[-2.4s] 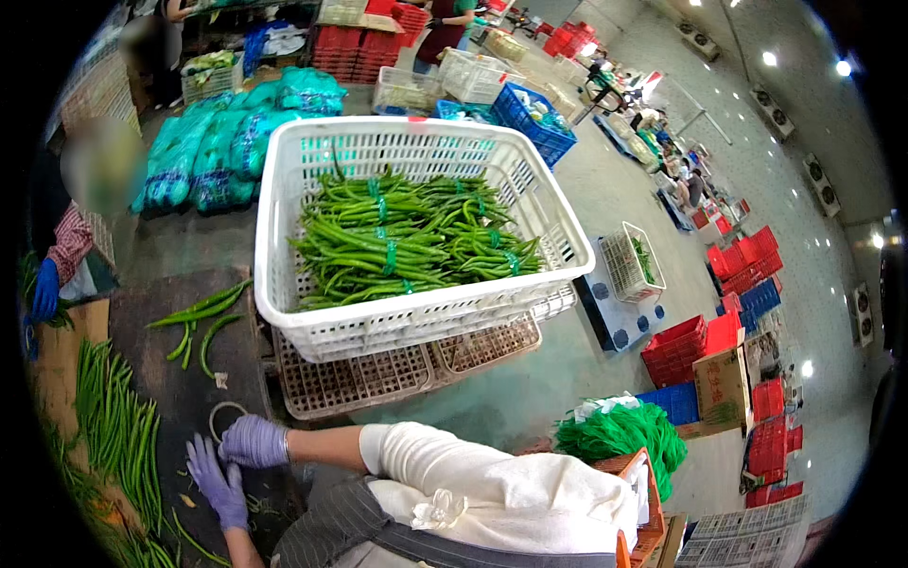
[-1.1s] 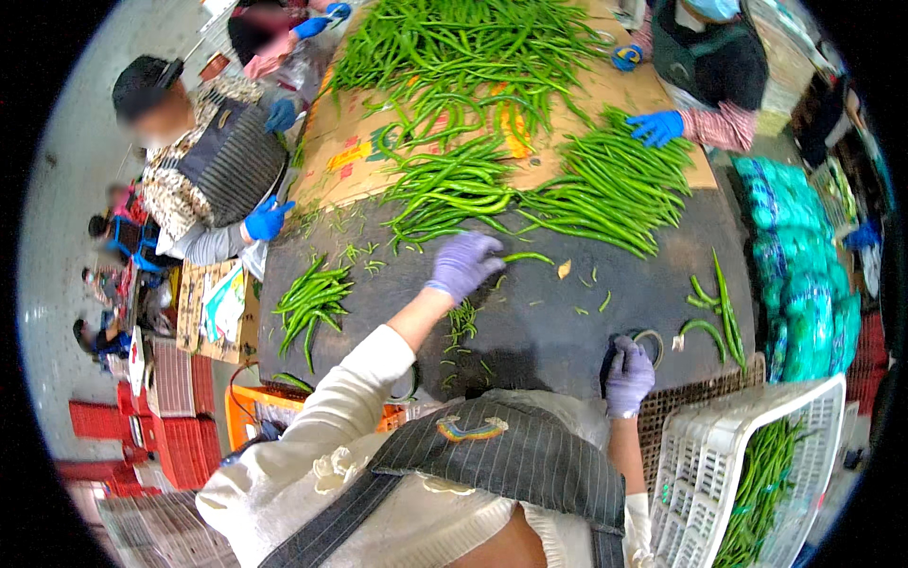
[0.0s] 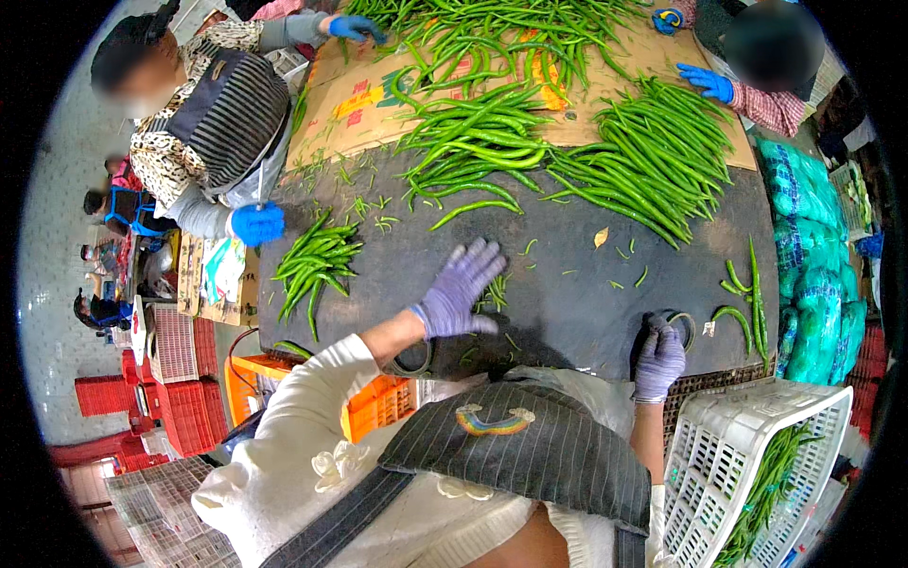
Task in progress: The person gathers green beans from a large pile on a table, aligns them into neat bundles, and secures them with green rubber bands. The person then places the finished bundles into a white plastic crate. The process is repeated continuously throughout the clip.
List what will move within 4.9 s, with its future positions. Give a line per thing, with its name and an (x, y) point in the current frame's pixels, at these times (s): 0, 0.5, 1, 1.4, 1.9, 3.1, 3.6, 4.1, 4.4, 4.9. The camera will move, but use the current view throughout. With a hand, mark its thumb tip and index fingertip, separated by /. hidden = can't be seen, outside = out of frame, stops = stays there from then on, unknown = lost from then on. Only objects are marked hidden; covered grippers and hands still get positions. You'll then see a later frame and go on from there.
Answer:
roll of green binding tape: (674, 331) (676, 328) (677, 328) (676, 328) (675, 331) hidden hidden (686, 371) (711, 368) (628, 339)
bunch of long green pods: hidden hidden hidden hidden (635, 194) (580, 300) (581, 305) (604, 275) stops
small clump of green stem scraps: (494, 291) (533, 282) hidden hidden hidden (429, 298) stops
left hand: (495, 328)/(504, 260) (555, 297)/(554, 240) (491, 332)/(493, 320) (476, 284)/(478, 245) (618, 217)/(662, 163) (592, 326)/(612, 276) (583, 330)/(608, 275) (597, 313)/(634, 236) (617, 293)/(635, 244) (621, 331)/(627, 317)
right hand: (654, 331)/(654, 318) (653, 327)/(655, 316) (653, 326)/(654, 314) (649, 327)/(651, 316) (645, 332)/(648, 320) (640, 195)/(638, 185) (649, 278)/(651, 274) (696, 364)/(700, 348) (709, 387)/(737, 352) (615, 347)/(660, 308)

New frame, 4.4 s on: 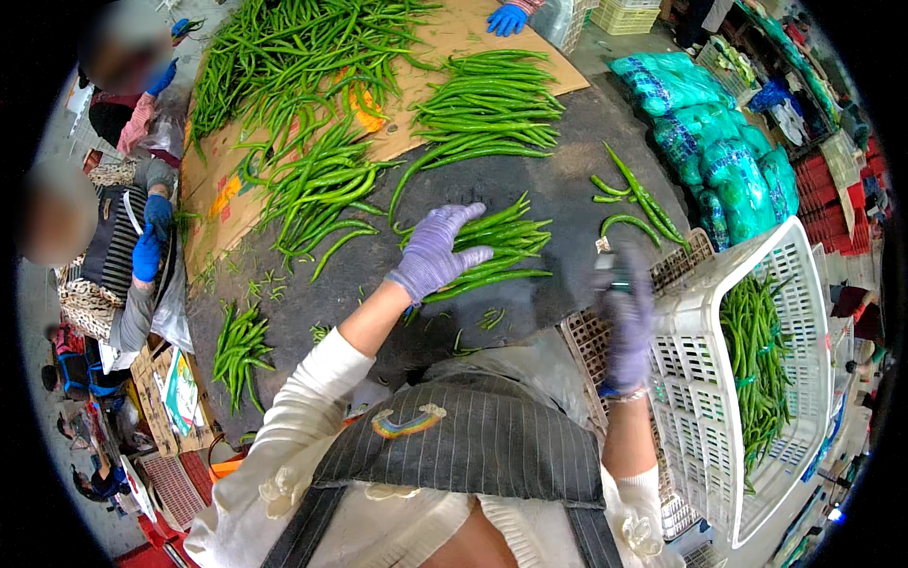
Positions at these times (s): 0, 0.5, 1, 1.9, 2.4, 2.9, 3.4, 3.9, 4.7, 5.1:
roll of green binding tape: (607, 277) (511, 293) (506, 333) (502, 322) (513, 293) (531, 240) (525, 242) (502, 273) (518, 312) (513, 308)
bunch of long green pods: (475, 248) (471, 254) (471, 254) (468, 239) (464, 228) (454, 217) (457, 241) (454, 239) (454, 239) (462, 238)
left hand: (487, 259)/(482, 209) (503, 290)/(503, 275) (469, 206)/(462, 200) (462, 261)/(470, 200) (466, 249)/(462, 191) (471, 242)/(470, 202) (471, 272)/(455, 195) (502, 253)/(506, 233) (452, 194)/(456, 193) (477, 276)/(465, 187)
right hand: (615, 295)/(627, 249) (506, 306)/(525, 251) (505, 335)/(512, 299) (496, 319)/(505, 280) (506, 290)/(507, 266) (534, 235)/(526, 222) (526, 237)/(515, 225) (511, 265)/(505, 254) (512, 314)/(517, 283) (504, 310)/(509, 283)

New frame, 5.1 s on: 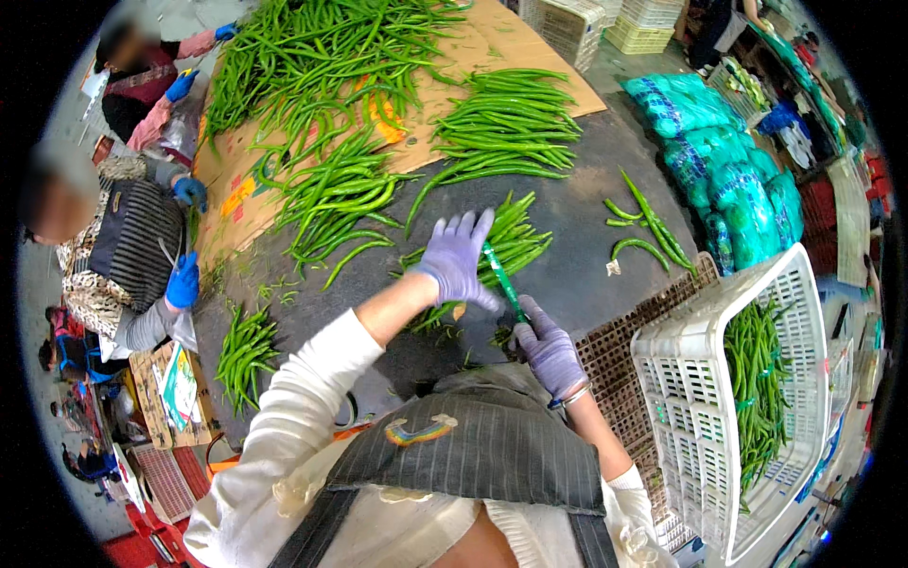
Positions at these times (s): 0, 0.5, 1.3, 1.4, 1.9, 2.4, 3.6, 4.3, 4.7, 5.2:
roll of green binding tape: (524, 328) (494, 305) (537, 290) (541, 281) (545, 259) (558, 286) (521, 312) (521, 302) (523, 299) (529, 263)
bunch of long green pods: (478, 258) (481, 240) (486, 247) (477, 236) (466, 223) (467, 251) (473, 242) (476, 234) (477, 234) (501, 247)
left hand: (489, 295)/(481, 206) (448, 264)/(467, 200) (493, 257)/(492, 224) (492, 248)/(493, 224) (475, 253)/(459, 206) (522, 304)/(527, 265) (484, 287)/(468, 206) (470, 259)/(469, 211) (474, 261)/(469, 211) (510, 266)/(521, 243)
right hand: (515, 329)/(521, 303) (493, 313)/(491, 283) (536, 296)/(532, 287) (536, 276)/(532, 264) (550, 244)/(537, 232) (568, 262)/(552, 249) (519, 293)/(513, 282) (527, 291)/(518, 278) (527, 285)/(517, 273) (524, 246)/(525, 246)

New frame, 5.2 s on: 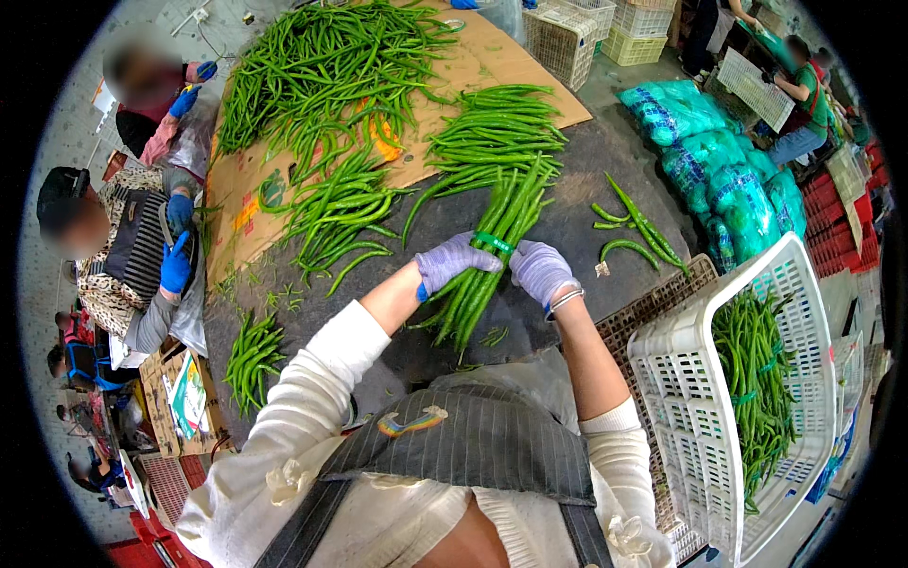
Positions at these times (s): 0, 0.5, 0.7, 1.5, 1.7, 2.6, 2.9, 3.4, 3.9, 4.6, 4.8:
roll of green binding tape: (519, 266) (536, 259) (545, 262) (535, 264) (531, 265) (524, 263) (535, 287) (534, 276) (548, 301) (544, 297) (553, 287)
bunch of long green pods: (491, 250) (472, 237) (480, 268) (500, 222) (473, 212) (492, 248) (505, 259) (503, 246) (532, 270) (524, 259) (530, 252)
left hand: (498, 266)/(510, 247) (479, 254)/(496, 244) (474, 299)/(509, 260) (494, 250)/(481, 204) (486, 232)/(451, 174) (513, 265)/(497, 201) (516, 276)/(536, 254) (519, 266)/(498, 219) (537, 280)/(510, 245) (531, 275)/(543, 243) (536, 276)/(516, 234)
right hand: (514, 249)/(516, 250) (530, 255)/(527, 233) (530, 258)/(522, 243) (430, 263)/(427, 255) (519, 261)/(519, 236) (523, 262)/(521, 253) (534, 279)/(536, 276) (528, 256)/(526, 254) (549, 268)/(545, 268) (540, 261)/(529, 258) (547, 259)/(541, 262)

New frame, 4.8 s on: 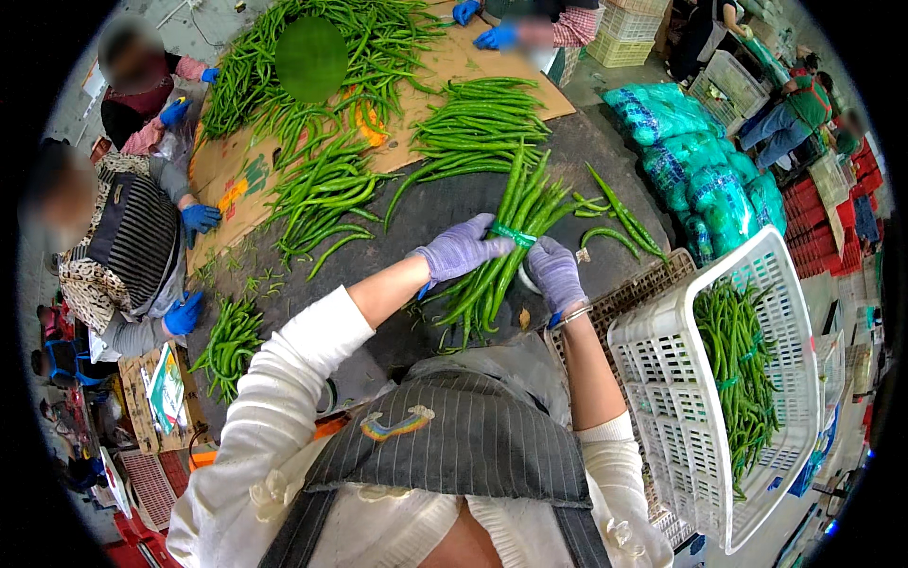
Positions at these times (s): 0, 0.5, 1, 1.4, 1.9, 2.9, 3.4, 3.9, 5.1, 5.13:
roll of green binding tape: (532, 273) (525, 268) (524, 264) (502, 281) (527, 267) (532, 266) (529, 275) (550, 231) hidden hidden
bunch of long green pods: (509, 237) (495, 233) (494, 236) (491, 229) (500, 225) (502, 234) (497, 237) (500, 236) (803, 388) (801, 403)
left hand: (515, 260)/(495, 220) (494, 239)/(515, 251) (514, 252)/(510, 228) (499, 249)/(480, 204) (515, 252)/(520, 206) (517, 260)/(529, 204) (515, 256)/(518, 228) (501, 233)/(536, 242) (790, 403)/(826, 381) (790, 412)/(825, 395)
right hand: (526, 245)/(520, 248) (528, 250)/(521, 251) (522, 240)/(522, 239) (500, 258)/(499, 250) (520, 236)/(516, 229) (535, 241)/(525, 233) (520, 240)/(519, 238) (544, 226)/(540, 224) (588, 381)/(586, 374) (589, 388)/(586, 381)

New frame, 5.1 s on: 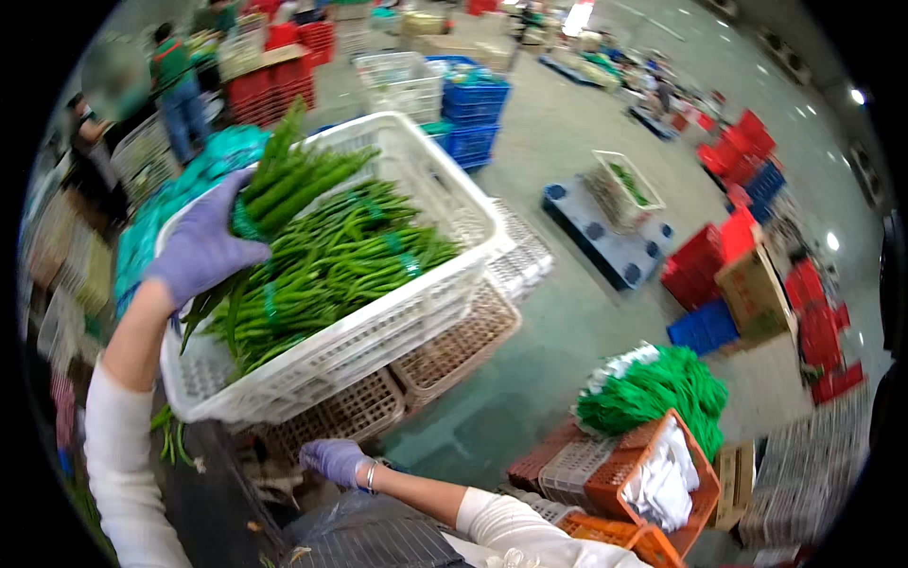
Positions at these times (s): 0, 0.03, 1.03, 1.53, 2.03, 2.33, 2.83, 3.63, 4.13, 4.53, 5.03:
roll of green binding tape: hidden hidden hidden outside hidden outside outside (228, 499) (220, 502) (210, 488) (222, 497)
bunch of long green pods: (255, 216) (285, 202) (232, 265) hidden hidden hidden hidden hidden hidden hidden hidden
bunch of long green pods: hidden hidden hidden hidden hidden hidden (164, 555) (196, 532) (241, 562) (218, 551) (215, 558)
left hand: (255, 252)/(245, 178) (279, 235)/(272, 165) (159, 321)/(121, 288) outside unknown
right hand: (304, 462)/(304, 456) (312, 458)/(313, 452) (296, 480)/(299, 477) outside unknown

